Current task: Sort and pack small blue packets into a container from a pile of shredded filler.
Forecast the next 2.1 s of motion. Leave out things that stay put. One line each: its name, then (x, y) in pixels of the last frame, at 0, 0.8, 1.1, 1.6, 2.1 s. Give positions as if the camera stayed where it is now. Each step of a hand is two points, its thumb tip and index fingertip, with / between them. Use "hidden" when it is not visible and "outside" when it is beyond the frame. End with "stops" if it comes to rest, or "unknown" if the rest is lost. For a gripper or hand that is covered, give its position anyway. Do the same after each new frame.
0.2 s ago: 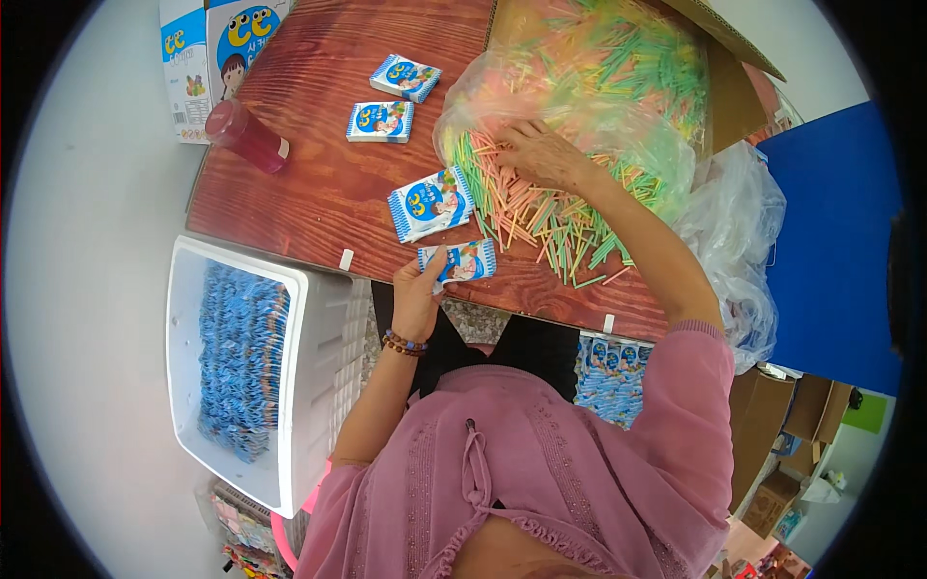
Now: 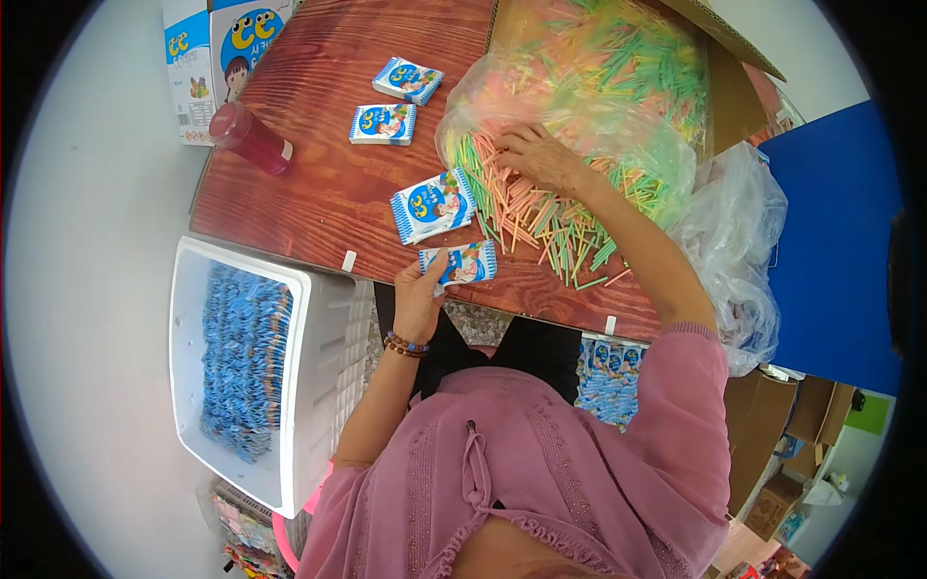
small blue and white packet: (459, 263) (453, 253) (469, 242) stops
bunch of pink candy straws: hidden (564, 166) (576, 183) (546, 224) hidden
left hand: (441, 254)/(449, 255) (432, 249)/(442, 251) (447, 237)/(460, 240) (456, 239)/(469, 237) (454, 238)/(466, 230)
right hand: (520, 169)/(506, 164) (547, 169)/(538, 162) (571, 174)/(553, 170) (551, 211)/(536, 196) (515, 232)/(502, 201)

